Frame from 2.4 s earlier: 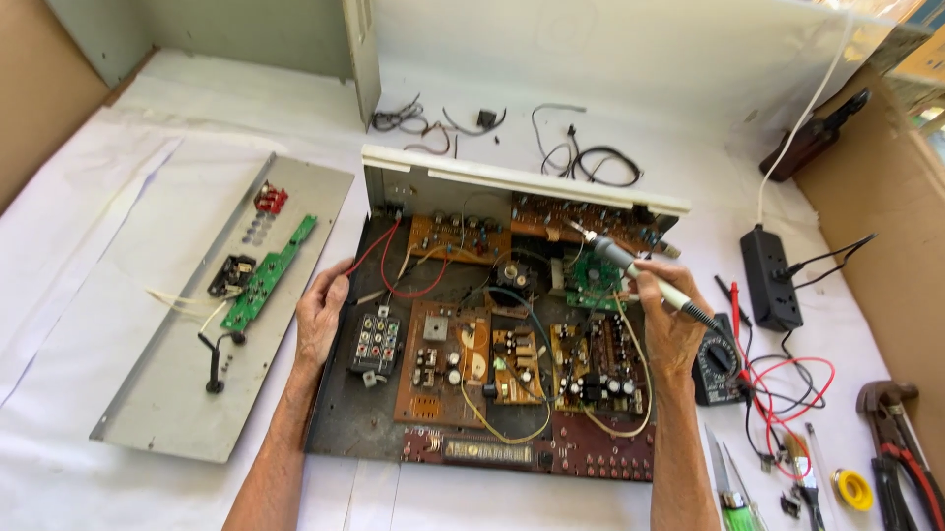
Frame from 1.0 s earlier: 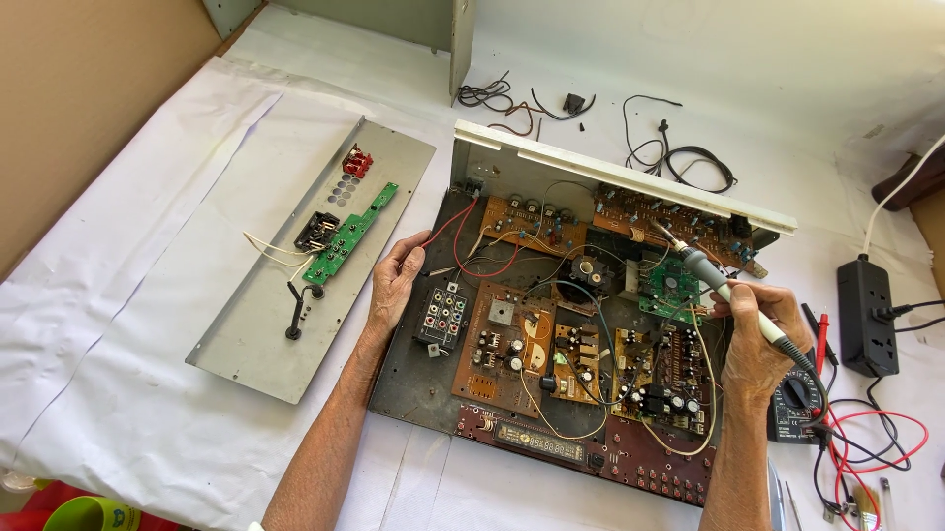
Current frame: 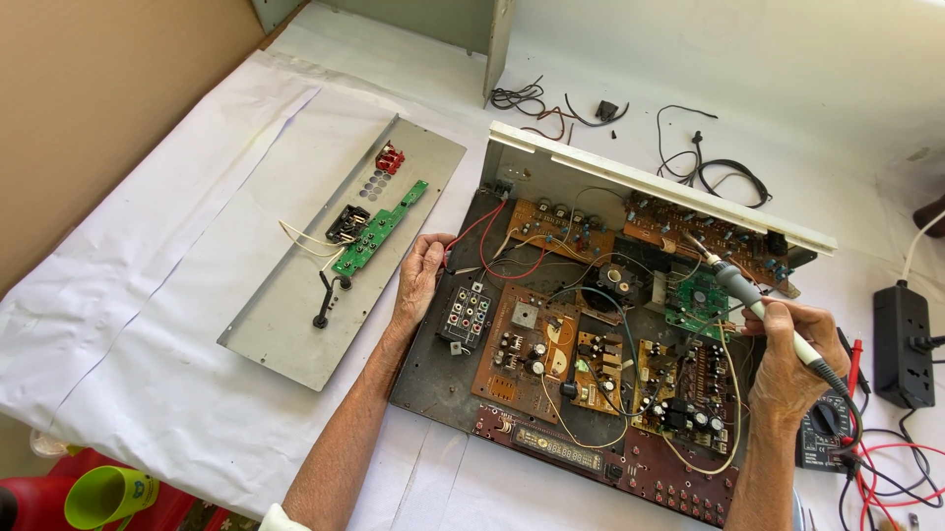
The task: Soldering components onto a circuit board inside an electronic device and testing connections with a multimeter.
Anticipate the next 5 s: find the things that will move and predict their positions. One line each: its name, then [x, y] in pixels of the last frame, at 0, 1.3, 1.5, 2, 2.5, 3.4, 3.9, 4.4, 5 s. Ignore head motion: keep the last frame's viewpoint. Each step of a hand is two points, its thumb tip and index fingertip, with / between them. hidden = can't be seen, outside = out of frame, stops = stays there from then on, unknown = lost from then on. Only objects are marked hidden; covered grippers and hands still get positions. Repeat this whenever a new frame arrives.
grey and white soldering iron: [753, 299] [756, 298] [761, 301] [767, 306] [755, 307] [755, 310] [751, 306] [753, 305] [719, 299]
left hand: [443, 245]/[456, 241] [461, 256]/[467, 251] [461, 258]/[468, 251] [455, 267]/[460, 232] [456, 263]/[458, 227] [447, 250]/[452, 226] stops
right hand: [778, 304]/[777, 312] [780, 304]/[778, 310] [780, 304]/[778, 309] [775, 306]/[774, 305] [772, 307]/[770, 306] [770, 306]/[768, 308] [767, 305]/[767, 305] [768, 305]/[767, 304] [724, 305]/[728, 305]

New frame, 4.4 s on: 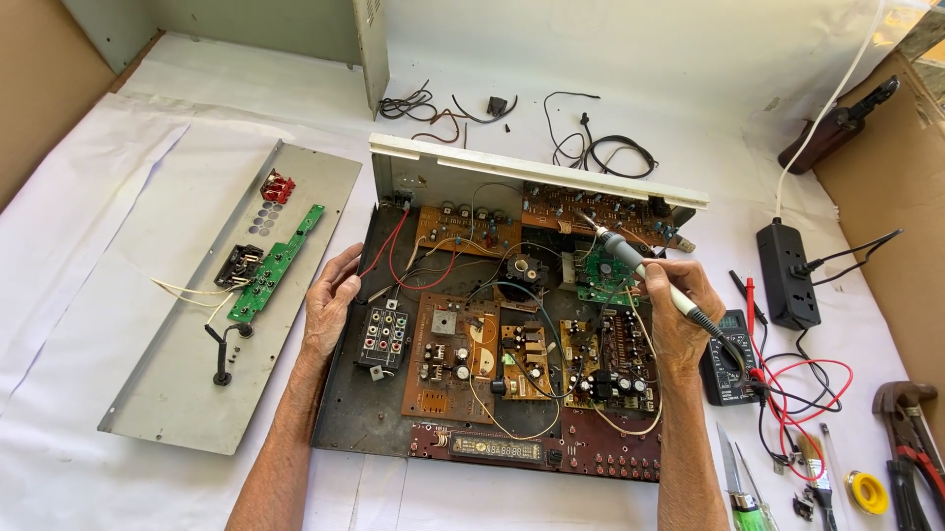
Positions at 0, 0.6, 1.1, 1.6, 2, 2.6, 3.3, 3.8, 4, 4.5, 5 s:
grey and white soldering iron: [639, 265] [609, 266] [604, 269] [596, 271] [596, 273] [595, 274] [615, 268] [627, 260] [629, 262] [639, 263] [696, 289]
right hand: [651, 263]/[650, 262] [613, 271]/[618, 270] [609, 272]/[611, 270] [600, 275]/[598, 271] [598, 275]/[597, 272] [598, 275]/[597, 274] [622, 264]/[620, 261] [630, 261]/[636, 256] [629, 262]/[637, 255] [666, 257]/[661, 256] [734, 290]/[717, 289]

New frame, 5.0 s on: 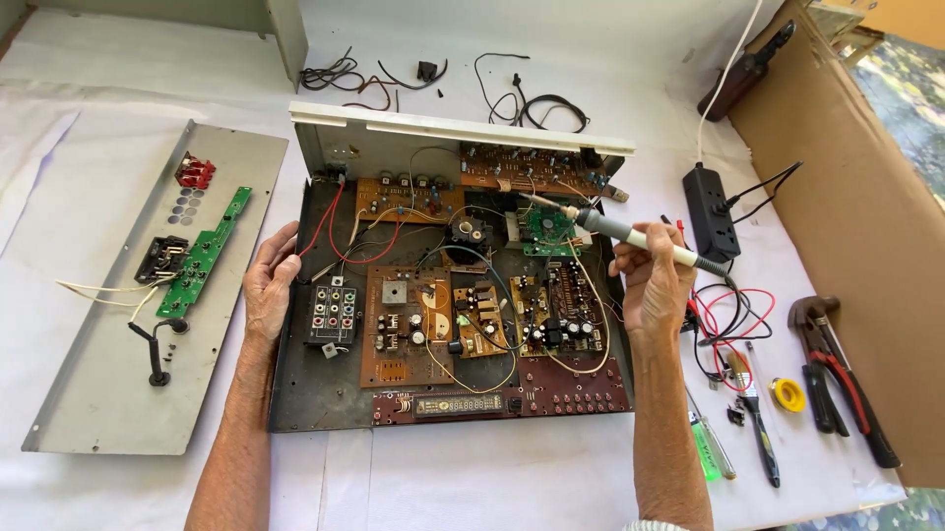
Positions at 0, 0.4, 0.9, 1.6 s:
grey and white soldering iron: [623, 233] [674, 264] [673, 281] [686, 320]
right hand: [656, 229]/[642, 231] [709, 273]/[695, 268] [702, 288]/[691, 282] [680, 327]/[678, 316]

